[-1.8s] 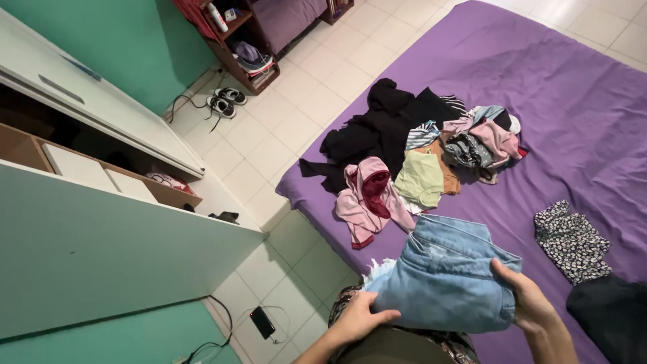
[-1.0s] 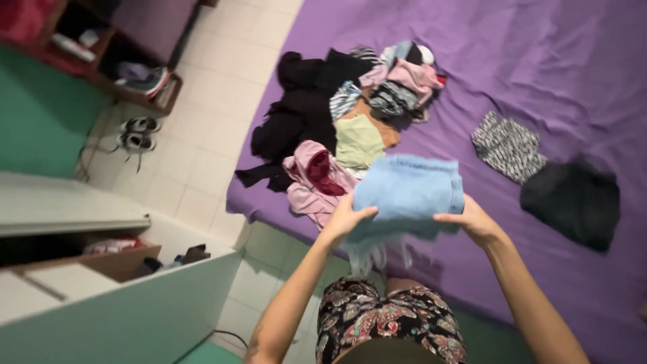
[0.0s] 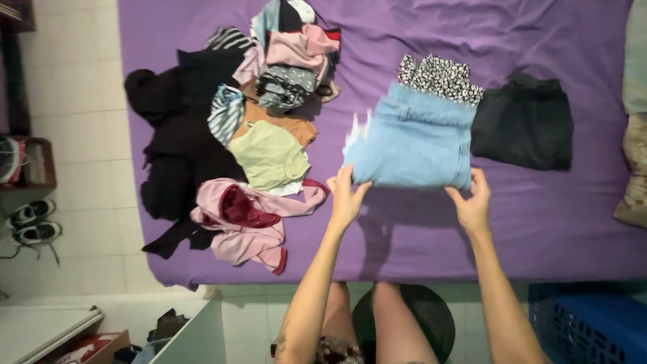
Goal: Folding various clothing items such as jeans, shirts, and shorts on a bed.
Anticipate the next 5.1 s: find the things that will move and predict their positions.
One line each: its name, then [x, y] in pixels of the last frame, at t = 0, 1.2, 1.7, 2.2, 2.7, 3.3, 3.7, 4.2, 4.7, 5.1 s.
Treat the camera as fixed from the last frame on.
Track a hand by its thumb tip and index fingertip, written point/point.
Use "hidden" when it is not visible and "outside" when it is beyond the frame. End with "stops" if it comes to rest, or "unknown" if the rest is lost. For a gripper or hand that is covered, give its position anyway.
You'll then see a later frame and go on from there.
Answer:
light blue denim shorts: [412, 142] [376, 171] [360, 170] [360, 170] [463, 62] [430, 62] [433, 67] [439, 93] stops
left hand: [370, 186]/[352, 166] [359, 196]/[345, 187] [337, 193]/[328, 196] [347, 183]/[345, 185] [436, 59]/[433, 51] [392, 90]/[385, 85] [404, 93]/[390, 86] [377, 134]/[369, 120] [328, 267]/[326, 255] [331, 303]/[330, 298]
right hand: [445, 186]/[458, 173] [396, 185]/[403, 176] [384, 179]/[395, 167] [376, 194]/[372, 183] [468, 92]/[474, 68] [441, 88]/[442, 79] [435, 99]/[443, 82] [452, 128]/[483, 115] [389, 195]/[396, 187] [307, 112]/[308, 104]

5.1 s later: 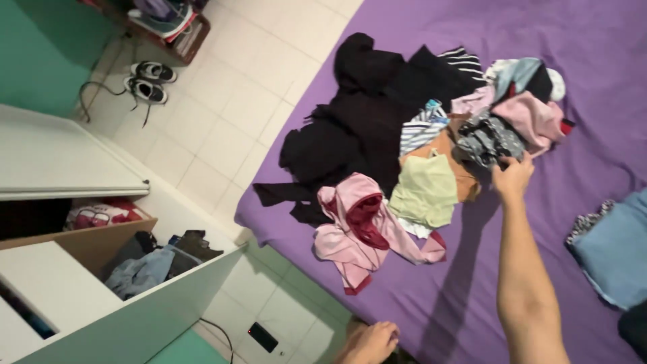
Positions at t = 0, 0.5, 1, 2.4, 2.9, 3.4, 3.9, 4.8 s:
gray floral dress: [487, 142] [486, 139] [399, 317] outside outside outside outside outside
left hand: [398, 341]/[398, 336] [378, 308]/[377, 301] [419, 331]/[422, 314] outside outside outside outside outside
right hand: [495, 164]/[503, 158] [490, 178]/[498, 163] [439, 306]/[436, 290] outside outside outside outside outside

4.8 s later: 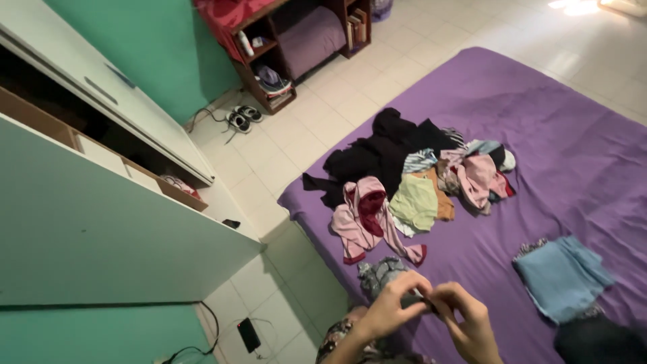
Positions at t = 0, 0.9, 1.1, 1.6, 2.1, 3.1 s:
gray floral dress: [389, 280] [385, 283] [385, 282] [384, 281] [386, 280] [401, 300]
left hand: [427, 307]/[426, 294] [419, 308]/[422, 296] [420, 312]/[425, 299] [422, 311]/[419, 302] [419, 311]/[421, 302] [410, 294]/[410, 295]
right hand: [436, 304]/[435, 297] [432, 306]/[429, 301] [433, 308]/[430, 304] [435, 310]/[433, 303] [433, 309]/[430, 303] [419, 313]/[428, 303]

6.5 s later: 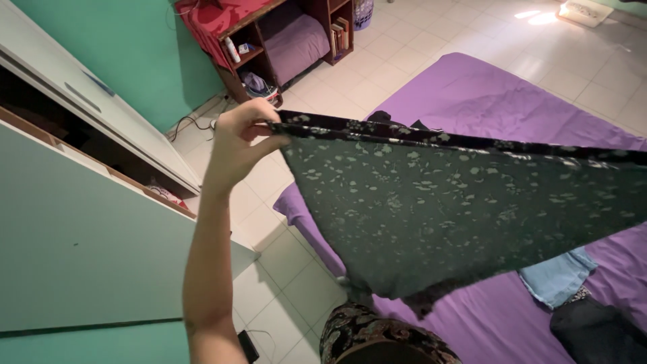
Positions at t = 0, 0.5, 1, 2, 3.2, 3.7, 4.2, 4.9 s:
gray floral dress: [435, 207] [464, 173] [425, 291] [397, 292] [447, 306] [429, 298] [418, 294] [429, 255]
left hand: [291, 139]/[281, 126] [316, 120]/[304, 121] [301, 328]/[294, 325] [346, 294]/[359, 300] [379, 266]/[385, 267] [406, 296]/[411, 289] [371, 277]/[378, 281] [356, 227]/[359, 225]

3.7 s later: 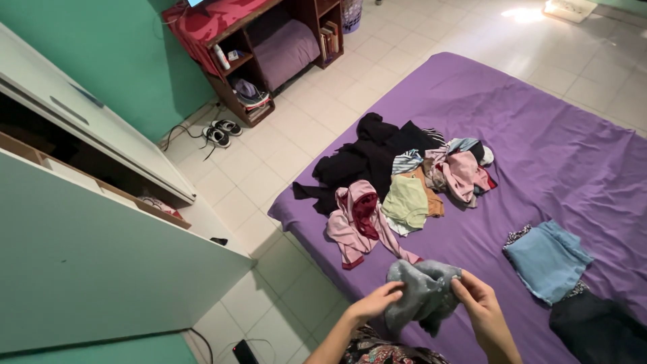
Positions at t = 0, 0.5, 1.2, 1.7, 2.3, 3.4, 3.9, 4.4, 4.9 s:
gray floral dress: [423, 293] [412, 289] [421, 251] [435, 235] [436, 206] [415, 227] [432, 222] [448, 242] [400, 248]
left hand: [401, 293]/[406, 285] [366, 276]/[373, 279] [349, 226]/[351, 225] [355, 199]/[362, 205] [345, 160]/[352, 162] [321, 162]/[331, 166] [332, 177]/[338, 176] [338, 183]/[349, 185] [319, 214]/[329, 211]
right hand: [453, 282]/[441, 275] [467, 275]/[452, 269] [501, 251]/[486, 251] [532, 230]/[522, 236] [549, 206]/[538, 206] [528, 234]/[513, 231] [567, 241]/[553, 234] [562, 251]/[559, 248] [507, 253]/[484, 254]

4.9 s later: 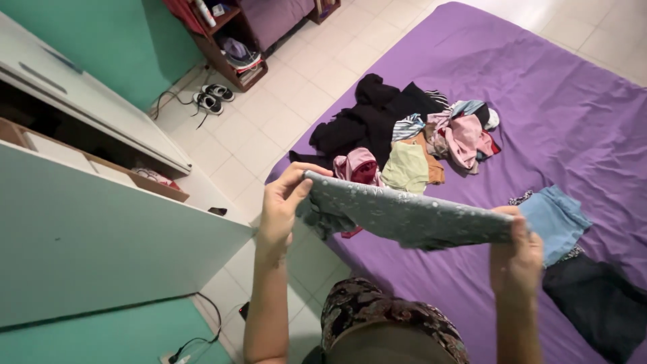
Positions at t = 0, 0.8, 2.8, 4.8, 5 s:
gray floral dress: [404, 215] [447, 230] [448, 276] [402, 312] [422, 309]
left hand: [317, 182]/[327, 178] [315, 187]/[324, 182] [321, 203]/[331, 204] [438, 330]/[457, 342] [433, 330]/[443, 335]
right hand: [520, 218]/[495, 220] [616, 257]/[566, 252] unknown

